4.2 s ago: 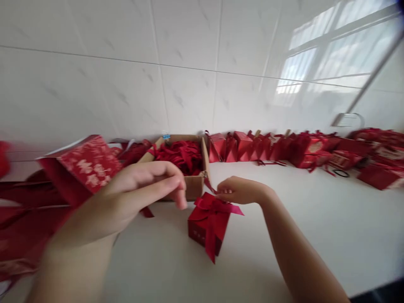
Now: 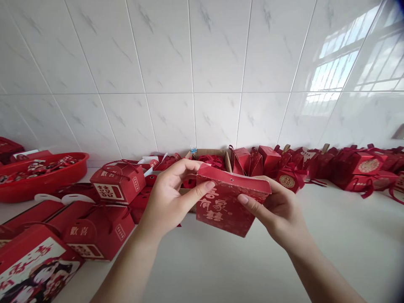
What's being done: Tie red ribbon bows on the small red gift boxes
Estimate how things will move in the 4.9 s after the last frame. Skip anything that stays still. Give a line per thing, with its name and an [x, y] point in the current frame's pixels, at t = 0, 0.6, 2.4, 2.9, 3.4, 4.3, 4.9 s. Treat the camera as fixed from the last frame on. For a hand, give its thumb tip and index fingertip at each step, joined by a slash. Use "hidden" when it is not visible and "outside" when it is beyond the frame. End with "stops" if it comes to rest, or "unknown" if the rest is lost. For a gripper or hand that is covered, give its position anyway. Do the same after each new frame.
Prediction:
red patterned gift box with gold calligraphy: [227, 202] [232, 215] [330, 240] [300, 246] [251, 244] [268, 214] [236, 254]
cardboard box of red ribbons: [207, 162] [207, 162] [207, 162] [207, 162] [207, 162] [204, 181] [199, 180]
short red ribbon piece: hidden hidden hidden [192, 159] [225, 179] hidden hidden
left hand: [213, 181]/[208, 173] [222, 191]/[226, 177] [192, 186]/[189, 195] [190, 163]/[191, 171] [221, 185]/[221, 190] [195, 176]/[195, 171] [200, 215]/[190, 227]
right hand: [240, 196]/[238, 188] [243, 193]/[238, 190] [348, 190]/[332, 189] [310, 185]/[305, 188] [250, 194]/[253, 192] [264, 180]/[271, 182] [230, 240]/[220, 238]

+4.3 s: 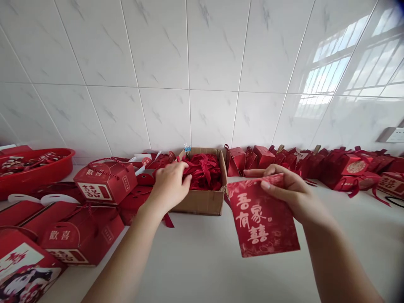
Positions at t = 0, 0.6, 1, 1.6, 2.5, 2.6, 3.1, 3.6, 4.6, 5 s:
red patterned gift box with gold calligraphy: [263, 216] [230, 257] [229, 257] [227, 262] [233, 240] [235, 239] [227, 246] [229, 253] [229, 254] [231, 257]
tan leather handle strap: hidden hidden hidden hidden [205, 185] [206, 187] [223, 205] [229, 201] [225, 212] [227, 216]
left hand: [190, 176]/[190, 170] [194, 216]/[183, 229] [192, 214]/[204, 201] [185, 204]/[194, 198] [194, 172]/[201, 175] [195, 173]/[203, 177] [213, 201]/[218, 211] [224, 200]/[215, 217] [225, 203]/[217, 223] [225, 208]/[220, 222]
right hand: [260, 181]/[267, 183] [225, 243]/[214, 240] [224, 254]/[220, 254] [233, 261]/[217, 252] [226, 220]/[221, 225] [228, 216]/[226, 220] [237, 234]/[237, 235] [232, 240]/[229, 240] [235, 240]/[229, 239] [237, 241]/[233, 240]

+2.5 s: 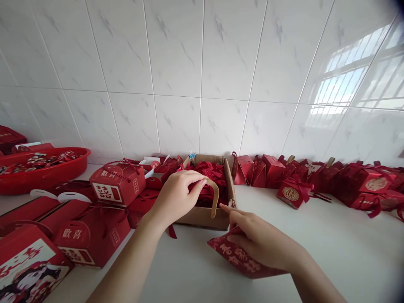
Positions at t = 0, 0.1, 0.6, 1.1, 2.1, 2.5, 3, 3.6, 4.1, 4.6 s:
red patterned gift box with gold calligraphy: [243, 255] [246, 255] [240, 262] [242, 270] [242, 272] [244, 276] [236, 266] [249, 259] [255, 256] [253, 259]
tan leather handle strap: [215, 194] [217, 196] [236, 217] [242, 213] [237, 225] [239, 230] [240, 219] [245, 213] [245, 228] [243, 237]
left hand: [205, 179]/[211, 183] [207, 181]/[213, 186] [226, 212]/[230, 223] [237, 213]/[228, 230] [238, 216]/[230, 237] [238, 220]/[233, 236] [230, 221]/[228, 234] [237, 217]/[231, 236] [238, 221]/[239, 237] [243, 223]/[243, 240]
right hand: [236, 232]/[230, 237] [239, 229]/[236, 233] [250, 251]/[251, 251] [245, 257]/[243, 256] [247, 257]/[242, 255] [250, 258]/[247, 257] [243, 258]/[233, 255] [258, 246]/[251, 248] [255, 242]/[253, 246] [258, 249]/[262, 257]

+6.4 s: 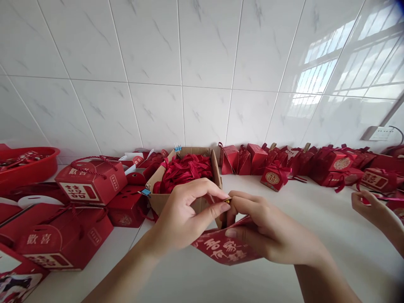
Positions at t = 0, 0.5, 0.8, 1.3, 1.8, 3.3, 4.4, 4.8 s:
red patterned gift box with gold calligraphy: [229, 245] [246, 214] [238, 212] [234, 215] [234, 213] [237, 226] [243, 221] [232, 233]
tan leather handle strap: [225, 215] [201, 198] [214, 225] [207, 225] [206, 221] [222, 199] [204, 180] [187, 217]
left hand: [227, 205]/[230, 204] [192, 181]/[193, 179] [222, 202]/[230, 206] [220, 200]/[231, 204] [217, 195]/[225, 196] [217, 197]/[216, 202] [179, 167]/[177, 166] [176, 182]/[187, 175]
right hand: [230, 231]/[230, 230] [242, 190]/[245, 193] [239, 191]/[239, 192] [235, 200]/[229, 197] [237, 199]/[230, 194] [226, 212]/[239, 212] [235, 198]/[253, 197] [232, 229]/[252, 228]

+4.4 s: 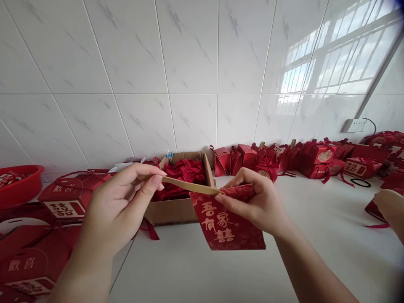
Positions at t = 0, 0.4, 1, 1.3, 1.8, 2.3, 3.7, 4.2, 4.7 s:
red patterned gift box with gold calligraphy: [227, 221] [215, 234] [212, 253] [210, 258] [209, 267] [209, 279] [226, 234] [223, 230] [222, 230]
tan leather handle strap: [188, 186] [170, 223] [176, 230] [174, 234] [176, 237] [176, 249] [188, 275] [187, 234] [188, 215]
left hand: [163, 176]/[162, 175] [158, 191]/[168, 184] [206, 223]/[215, 220] [205, 230]/[216, 229] [205, 232]/[216, 239] [204, 238]/[213, 251] [213, 260]/[216, 262] [204, 226]/[212, 220] [202, 211]/[208, 209]
right hand: [219, 200]/[236, 198] [215, 230]/[232, 227] [215, 248]/[231, 238] [214, 250]/[230, 243] [214, 258]/[230, 246] [216, 277]/[234, 251] [230, 257]/[236, 259] [218, 226]/[224, 227] [216, 220]/[235, 228]

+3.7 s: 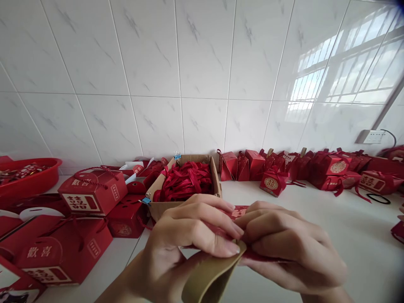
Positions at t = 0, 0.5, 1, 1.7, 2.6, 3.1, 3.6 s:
red patterned gift box with gold calligraphy: [243, 240] [238, 235] [236, 235] [218, 250] [247, 176] [243, 181] [243, 181]
tan leather handle strap: [207, 278] [203, 236] [203, 217] [207, 194] [251, 162] [248, 168] [248, 168]
left hand: [229, 265]/[235, 267] [218, 230]/[228, 224] [215, 214]/[223, 212] [213, 198]/[212, 198] unknown
right hand: [248, 263]/[255, 266] [233, 230]/[241, 233] [231, 224]/[252, 234] [212, 221]/[222, 194] [256, 170]/[261, 161] [246, 182]/[248, 182] [247, 177]/[250, 174]

